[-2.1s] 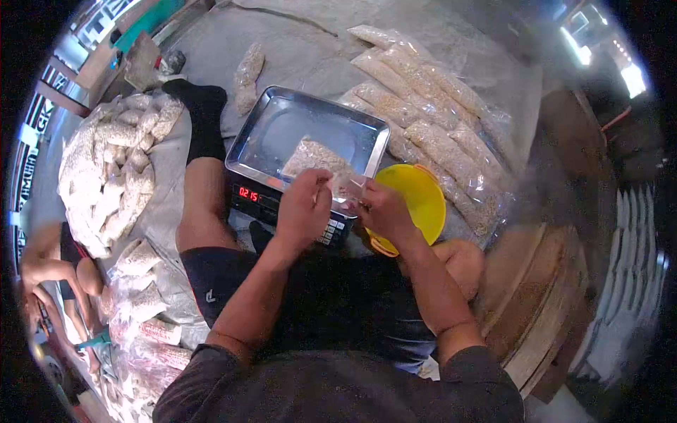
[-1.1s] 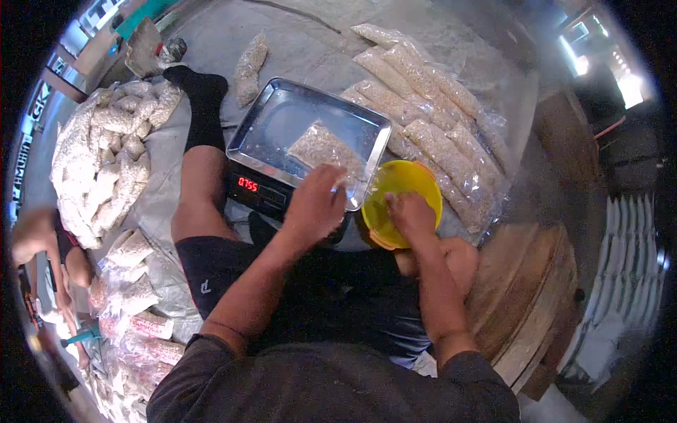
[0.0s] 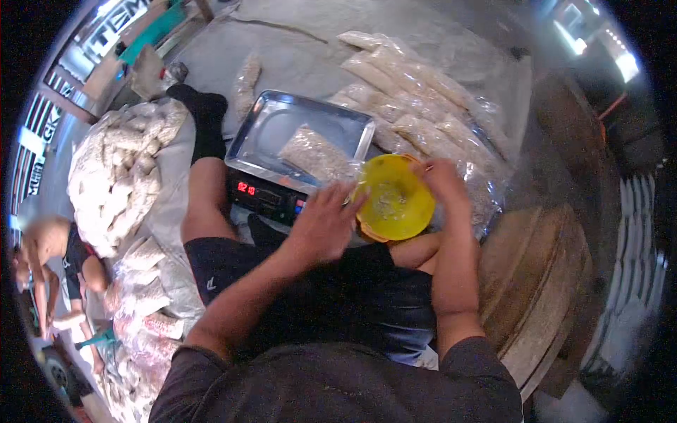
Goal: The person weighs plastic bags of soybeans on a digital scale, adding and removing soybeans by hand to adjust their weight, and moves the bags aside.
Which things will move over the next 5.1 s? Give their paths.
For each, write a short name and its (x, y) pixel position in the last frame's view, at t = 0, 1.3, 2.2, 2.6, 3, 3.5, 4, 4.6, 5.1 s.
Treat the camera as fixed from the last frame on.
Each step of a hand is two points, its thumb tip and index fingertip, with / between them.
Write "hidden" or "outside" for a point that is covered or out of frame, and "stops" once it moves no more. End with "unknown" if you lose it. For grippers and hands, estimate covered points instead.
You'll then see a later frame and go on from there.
clear plastic bag of soybeans: (317, 155) (168, 317) (161, 316) stops
clear plastic bag of soybeans: (425, 137) (316, 163) (316, 169) (314, 166) (316, 166) (312, 165) (309, 164) (316, 169) (316, 169)
left hand: (353, 221)/(366, 190) (137, 314)/(136, 321) (369, 286)/(368, 261) (357, 188)/(350, 179) (360, 190)/(352, 184) (347, 179)/(345, 177) (328, 181)/(328, 170) (394, 277)/(410, 261) (409, 289)/(420, 273)
right hand: (418, 169)/(426, 169) (353, 163)/(351, 167) (379, 191)/(388, 184) (359, 171)/(362, 170) (367, 177)/(371, 171) (366, 185)/(374, 180) (344, 196)/(345, 178) (394, 164)/(399, 167) (414, 159)/(413, 167)

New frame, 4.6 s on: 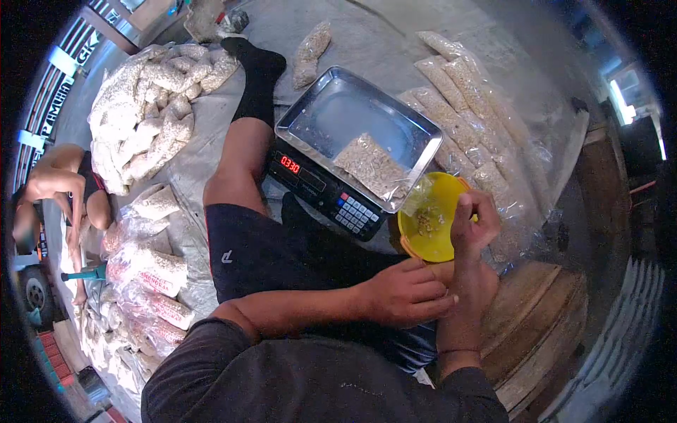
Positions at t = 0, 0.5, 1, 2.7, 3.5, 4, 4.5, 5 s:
clear plastic bag of soybeans: (372, 167) (372, 167) (372, 167) (165, 271) (165, 282) (165, 282) (165, 282) hidden
clear plastic bag of soybeans: hidden hidden hidden (483, 201) (374, 166) (374, 166) (375, 163) (372, 170)
left hand: (432, 308)/(456, 299) (438, 319)/(455, 309) (438, 308)/(445, 300) (134, 249)/(126, 254) (390, 287)/(381, 297) (392, 284)/(383, 296) (425, 226)/(427, 196) (356, 173)/(362, 163)
right hand: (462, 194)/(464, 197) (481, 194)/(476, 200) (450, 202)/(452, 202) (516, 167)/(518, 169) (450, 197)/(457, 188) (433, 210)/(443, 192) (423, 205)/(426, 194) (478, 181)/(491, 185)

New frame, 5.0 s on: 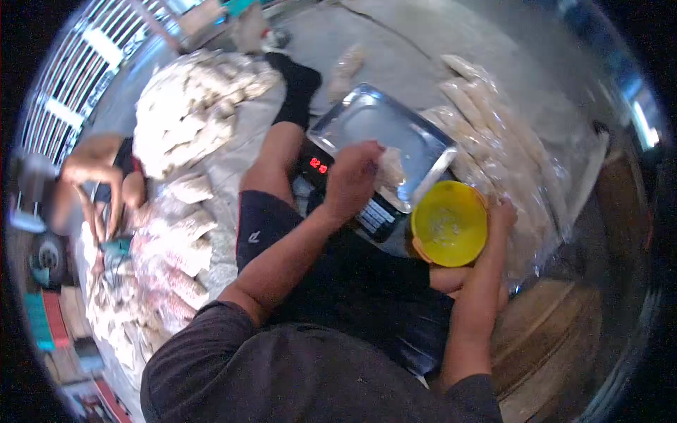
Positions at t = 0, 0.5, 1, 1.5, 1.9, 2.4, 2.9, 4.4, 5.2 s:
clear plastic bag of soybeans: (388, 171) (183, 219) (191, 211) stops
clear plastic bag of soybeans: hidden (482, 158) (500, 177) (396, 158) (397, 169) (397, 169) (396, 161) (396, 152) (394, 154)
left hand: (371, 167)/(376, 158) (150, 203)/(154, 198) (203, 202)/(184, 196) (322, 222)/(308, 207) (361, 264)/(349, 252) (374, 258)/(361, 247) (419, 200)/(417, 193) (401, 170)/(407, 159) (391, 299)/(382, 293)
right hand: (492, 194)/(506, 200) (486, 171)/(491, 173) (512, 140)/(515, 142) (438, 174)/(439, 177) (461, 197)/(465, 192) (433, 224)/(442, 208) (428, 196)/(432, 192) (439, 211)/(445, 221) (455, 199)/(461, 204)

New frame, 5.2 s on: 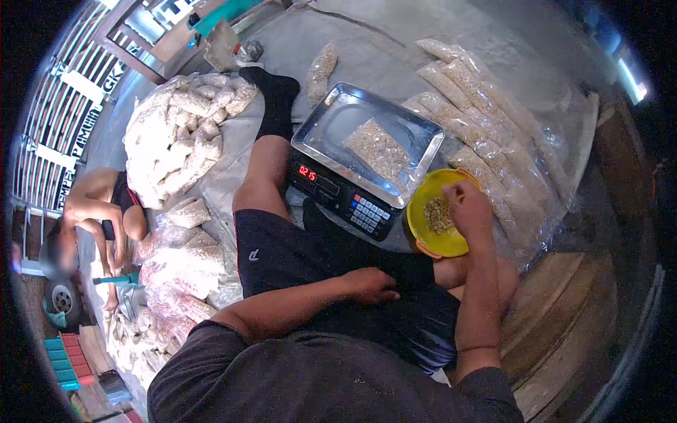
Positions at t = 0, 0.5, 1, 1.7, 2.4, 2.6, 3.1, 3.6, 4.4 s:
clear plastic bag of soybeans: (378, 149) (378, 149) (376, 144) (195, 309) hidden hidden hidden hidden hidden
clear plastic bag of soybeans: hidden hidden hidden (487, 151) (479, 130) (500, 144) (380, 165) stops
left hand: (397, 297)/(387, 291) (402, 286)/(399, 280) (383, 177)/(387, 169) (177, 281)/(176, 277) (271, 177)/(255, 171) (279, 171)/(262, 163) (280, 175)/(264, 170) (289, 188)/(272, 178) (422, 192)/(418, 189)
right hand: (447, 187)/(455, 191) (447, 188)/(455, 181) (479, 170)/(483, 172) (484, 163)/(488, 167) (499, 122)/(505, 123) (510, 112)/(513, 116) (423, 172)/(429, 164) (449, 199)/(461, 193) (424, 184)/(426, 181)

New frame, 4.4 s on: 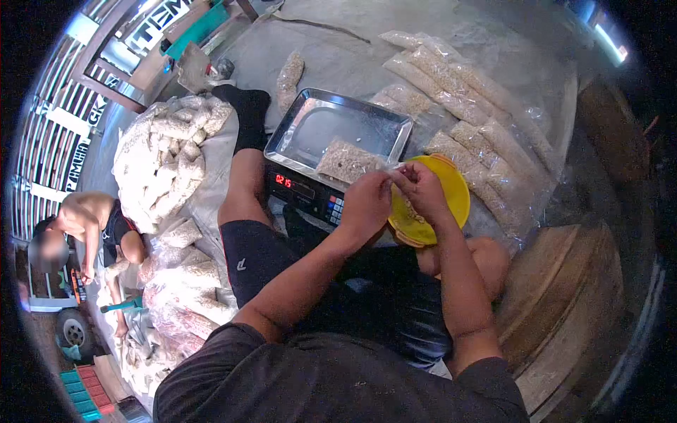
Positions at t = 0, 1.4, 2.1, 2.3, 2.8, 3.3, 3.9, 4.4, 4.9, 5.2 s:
clear plastic bag of soybeans: (351, 163) (366, 154) (374, 162) (374, 162) (362, 148) (207, 213) (189, 246) stops
clear plastic bag of soybeans: (408, 98) (408, 98) (408, 98) (410, 99) (483, 130) (358, 142) (350, 154) stops
clear plastic bag of soybeans: hidden hidden hidden hidden hidden hidden (453, 153) (453, 153) (453, 147) (488, 185)
left hand: (390, 183)/(387, 181) (344, 161)/(346, 150) (359, 278)/(360, 271) (363, 275)/(362, 269) (373, 186)/(378, 162) (165, 206)/(166, 199) (213, 232)/(192, 233) (372, 281)/(349, 274) (382, 244)/(368, 243) (381, 184)/(385, 166)
right hand: (395, 176)/(398, 173) (387, 187)/(405, 191) (427, 106)/(430, 117) (430, 114)/(435, 108) (499, 120)/(504, 116) (395, 147)/(394, 147) (416, 212)/(425, 203) (488, 163)/(500, 161) (482, 155)/(489, 154) (514, 139)/(520, 138)

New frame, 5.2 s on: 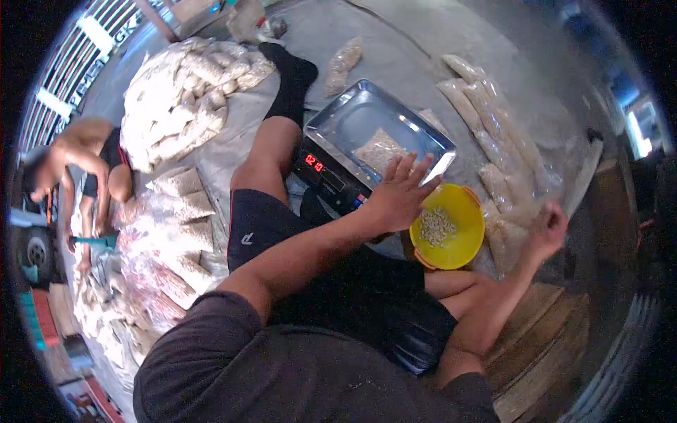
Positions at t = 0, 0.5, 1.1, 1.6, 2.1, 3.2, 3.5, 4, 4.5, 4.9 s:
clear plastic bag of soybeans: (382, 153) (305, 170) (191, 207) stops
clear plastic bag of soybeans: (515, 235) (406, 165) (400, 166) (400, 166) (401, 165) (389, 162) (389, 160) (390, 157) (386, 161) (386, 161)
left hand: (423, 202)/(432, 186) (260, 164)/(257, 152) (206, 215)/(185, 208) (450, 224)/(456, 200) (422, 193)/(418, 188) (418, 193)/(421, 186) (395, 172)/(401, 163) (395, 168)/(400, 159) (363, 288)/(371, 273) (367, 279)/(369, 267)
right hand: (545, 203)/(548, 203) (454, 176)/(455, 175) (471, 199)/(472, 197) (452, 204)/(457, 199) (445, 188)/(450, 183) (411, 205)/(418, 196) (407, 193)/(415, 186) (427, 201)/(436, 211) (462, 188)/(468, 195) (453, 145)/(452, 149)

